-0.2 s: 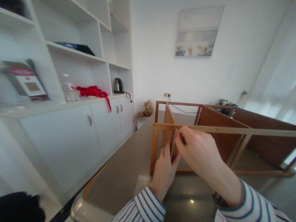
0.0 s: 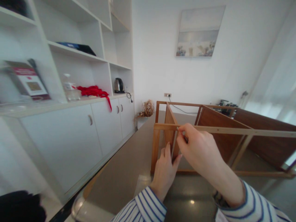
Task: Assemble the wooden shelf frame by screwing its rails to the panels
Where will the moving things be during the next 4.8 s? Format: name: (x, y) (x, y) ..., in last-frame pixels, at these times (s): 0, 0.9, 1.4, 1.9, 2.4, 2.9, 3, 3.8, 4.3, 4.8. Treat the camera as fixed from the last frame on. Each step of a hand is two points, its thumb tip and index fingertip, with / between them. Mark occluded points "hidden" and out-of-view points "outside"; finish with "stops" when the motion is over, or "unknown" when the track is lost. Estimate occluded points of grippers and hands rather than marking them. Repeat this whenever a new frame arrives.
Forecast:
small metal hex key: (184, 137) (181, 135) (178, 135) (179, 133) stops
right hand: (182, 134)/(181, 135) (182, 144)/(174, 132) (179, 147)/(175, 136) (174, 146)/(176, 140) (173, 142)/(175, 140) (175, 139)/(178, 139) (177, 138)/(179, 138) (182, 140)/(179, 138) (185, 145)/(180, 140) (181, 143)/(176, 139)

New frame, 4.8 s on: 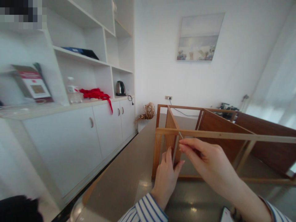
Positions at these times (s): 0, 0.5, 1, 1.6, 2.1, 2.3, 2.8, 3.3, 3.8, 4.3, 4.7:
right hand: (184, 149)/(178, 145) (185, 152)/(178, 143) (184, 148)/(179, 145) (187, 146)/(182, 139) (186, 149)/(182, 146) (185, 149)/(180, 144) (183, 150)/(179, 142) (184, 150)/(180, 142) (181, 148)/(180, 146) (185, 145)/(182, 142) (189, 148)/(183, 141)

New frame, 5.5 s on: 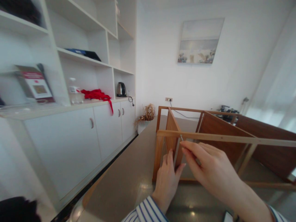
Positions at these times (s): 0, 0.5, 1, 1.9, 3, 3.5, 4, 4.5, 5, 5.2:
right hand: (187, 154)/(181, 148) (185, 155)/(179, 143) (184, 152)/(184, 146) (187, 148)/(182, 144) (187, 150)/(191, 160) (187, 148)/(183, 145) (186, 154)/(179, 147) (184, 148)/(181, 144) (189, 148)/(185, 143) (189, 151)/(185, 145)

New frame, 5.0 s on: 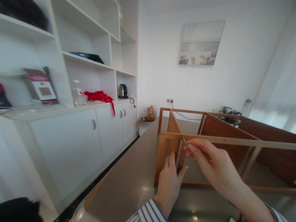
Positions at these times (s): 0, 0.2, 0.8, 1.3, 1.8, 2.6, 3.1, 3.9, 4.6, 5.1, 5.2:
right hand: (192, 151)/(188, 145) (192, 154)/(188, 148) (193, 156)/(189, 151) (189, 154)/(182, 150) (189, 156)/(183, 151) (190, 151)/(186, 145) (196, 157)/(188, 148) (190, 158)/(187, 149) (193, 154)/(190, 153) (189, 150)/(184, 145) (189, 150)/(185, 144)

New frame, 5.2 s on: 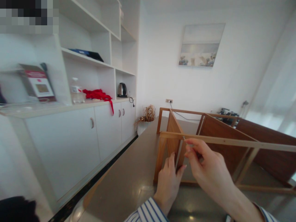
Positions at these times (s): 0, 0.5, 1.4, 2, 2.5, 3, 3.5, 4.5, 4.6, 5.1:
left hand: (181, 166)/(175, 154) (182, 165)/(174, 154) (184, 171)/(177, 157) (192, 128)/(188, 131) (187, 127)/(187, 132) stops
right hand: (190, 149)/(185, 144) (197, 149)/(197, 146) (209, 145)/(205, 136) (196, 151)/(203, 160) (194, 150)/(197, 160) (194, 148)/(194, 161) (193, 149)/(195, 163) (191, 149)/(192, 165) stops

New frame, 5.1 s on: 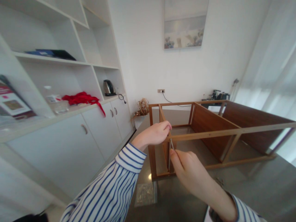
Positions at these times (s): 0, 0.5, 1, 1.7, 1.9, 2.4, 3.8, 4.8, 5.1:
small metal hex key: (172, 144) (173, 145) (172, 144) (172, 143) (172, 143) (172, 145) (175, 155) (192, 181) hidden
left hand: (169, 127)/(171, 131) (169, 127)/(171, 130) (169, 127)/(171, 131) (169, 127)/(171, 131) (169, 128)/(171, 131) (169, 127)/(171, 131) (170, 127)/(171, 129) (158, 174)/(157, 176) (157, 174)/(157, 176)
right hand: (172, 152)/(175, 168) (171, 152)/(176, 168) (171, 150)/(176, 168) (171, 150)/(175, 167) (172, 148)/(175, 166) (170, 151)/(175, 166) (180, 165)/(186, 178) (202, 183)/(201, 184) (195, 176)/(189, 168)

